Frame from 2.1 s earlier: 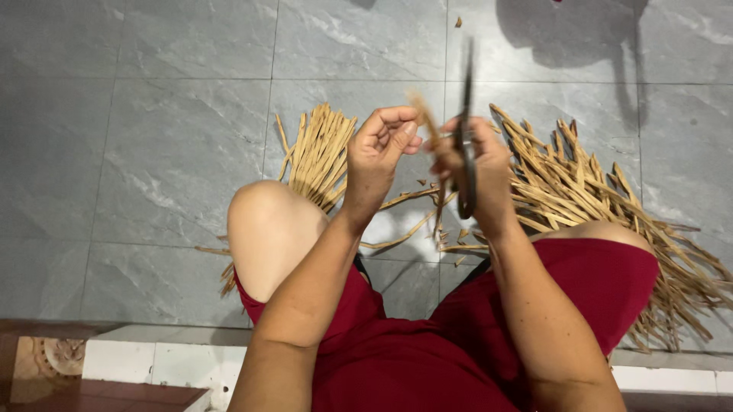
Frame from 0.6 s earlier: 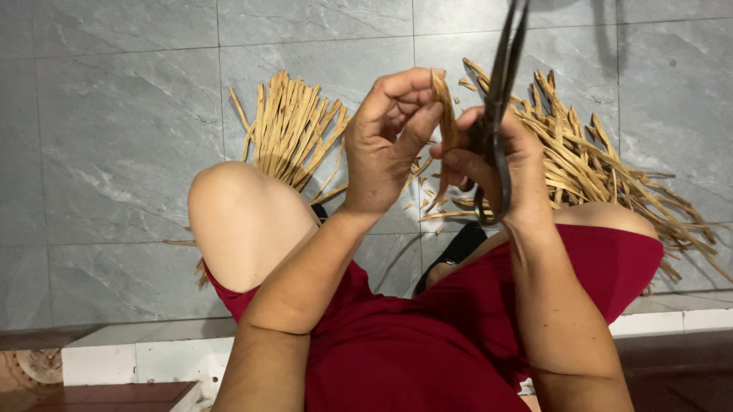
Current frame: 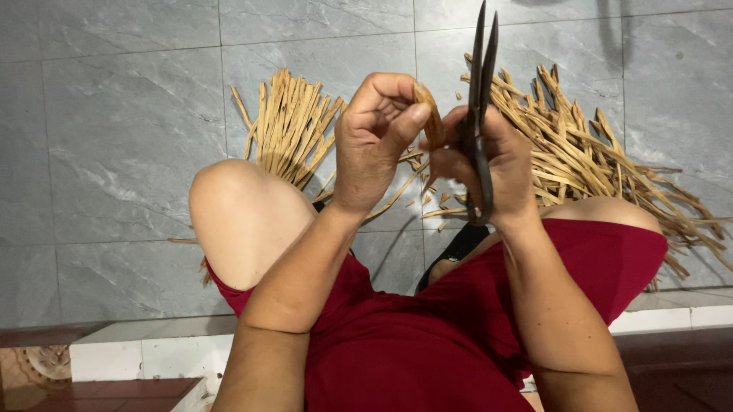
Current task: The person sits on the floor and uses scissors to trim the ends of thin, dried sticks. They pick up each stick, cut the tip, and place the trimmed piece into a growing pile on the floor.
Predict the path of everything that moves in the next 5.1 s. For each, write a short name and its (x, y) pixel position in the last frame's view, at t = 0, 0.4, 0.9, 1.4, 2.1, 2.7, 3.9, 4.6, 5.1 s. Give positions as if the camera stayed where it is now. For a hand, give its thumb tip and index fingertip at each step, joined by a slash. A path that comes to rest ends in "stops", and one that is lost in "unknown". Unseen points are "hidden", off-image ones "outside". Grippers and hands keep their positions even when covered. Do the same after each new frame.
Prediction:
large black scissors: (478, 120) (460, 127) (450, 131) (443, 125) (447, 123) (725, 84) (555, 105) (507, 93) (437, 118)
flat brownish dried stick: (435, 137) (434, 149) (424, 151) (421, 155) (405, 155) (684, 46) hidden hidden hidden
twisted thick-ended dried stick: hidden hidden hidden hidden hidden hidden (336, 132) (397, 35) (414, 96)
left hand: (421, 109)/(421, 105) (413, 107)/(410, 93) (406, 106)/(402, 93) (404, 100)/(403, 93) (386, 96)/(386, 89) (365, 83)/(365, 68) (342, 137)/(335, 125) (408, 43)/(393, 25) (426, 59)/(417, 26)
right hand: (433, 154)/(446, 122) (425, 167)/(457, 113) (414, 173)/(445, 126) (407, 170)/(440, 122) (411, 141)/(422, 116) (670, 62)/(692, 45) (531, 116)/(544, 94) (479, 111)/(493, 81) (404, 137)/(410, 120)

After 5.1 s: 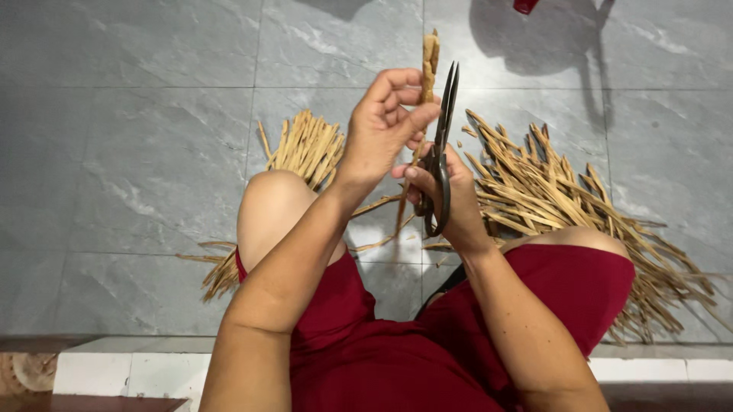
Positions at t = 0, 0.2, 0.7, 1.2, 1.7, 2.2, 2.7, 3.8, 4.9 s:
large black scissors: (439, 154) (436, 162) (452, 146) (467, 141) (499, 134) (501, 137) (449, 154) (427, 151) (654, 197)
twisted thick-ended dried stick: (420, 135) (413, 144) (411, 152) (427, 174) (427, 183) (427, 185) (423, 183) (402, 187) hidden
left hand: (432, 106)/(425, 80) (411, 98)/(415, 80) (410, 104)/(414, 97) (426, 121)/(431, 110) (447, 153)/(446, 144) (441, 145)/(439, 137) (427, 130)/(423, 125) (402, 125)/(401, 127) (398, 120)/(402, 126)
right hand: (410, 168)/(416, 155) (405, 178)/(410, 168) (422, 162)/(437, 128) (430, 160)/(441, 139) (457, 139)/(480, 120) (460, 138)/(477, 123) (412, 183)/(440, 144) (395, 165)/(416, 154) (638, 180)/(657, 168)

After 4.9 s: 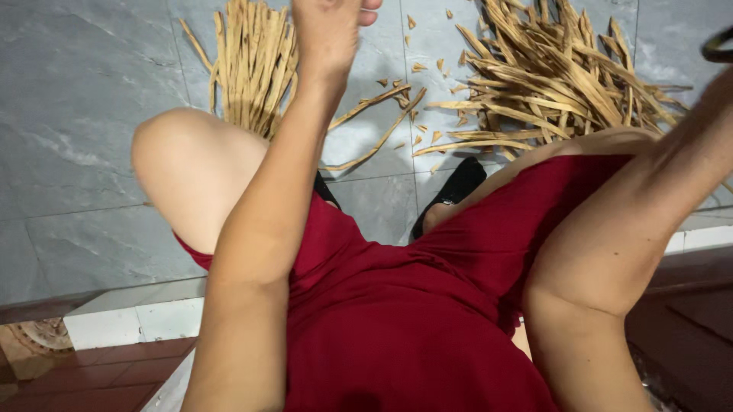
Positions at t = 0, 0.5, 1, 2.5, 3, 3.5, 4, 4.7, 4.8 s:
large black scissors: (719, 46) (635, 57) (587, 16) (444, 46) (444, 46) (430, 50) (452, 38) outside outside
curved thin dried stick: (380, 143) (396, 125) (374, 144) (412, 77) (418, 80) (408, 80) (415, 77) hidden hidden
left hand: outside (396, 105)/(391, 99) (402, 106)/(394, 103) (401, 4)/(399, 6) (410, 8)/(408, 14) (396, 5)/(394, 10) (396, 7)/(395, 10) (391, 96)/(386, 73) (382, 106)/(378, 86)
right hand: (701, 22)/outside (635, 58)/(657, 34) (552, 23)/outside (408, 97)/(432, 40) (402, 85)/(430, 51) (397, 83)/(411, 58) (409, 60)/(420, 33) outside outside

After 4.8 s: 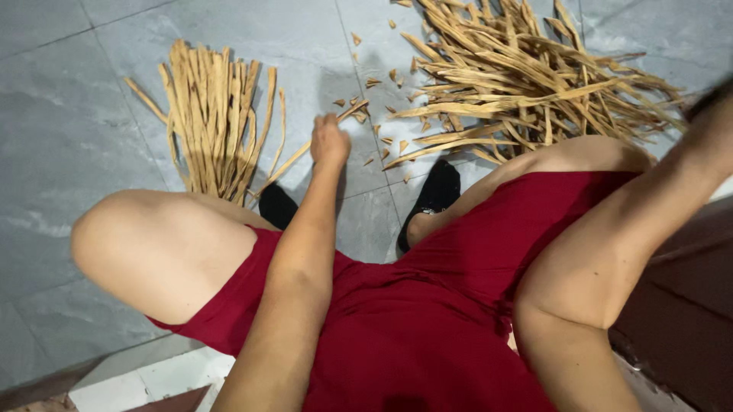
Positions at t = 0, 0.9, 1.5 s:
large black scissors: (708, 101) (486, 42) (380, 57)
straight thin dried stick: (309, 147) (347, 125) hidden
left hand: (344, 125)/(336, 106) (361, 59)/(362, 41) (324, 66)/(313, 38)
right hand: (708, 63)/(704, 38) (460, 32)/(468, 9) (340, 82)/(353, 48)

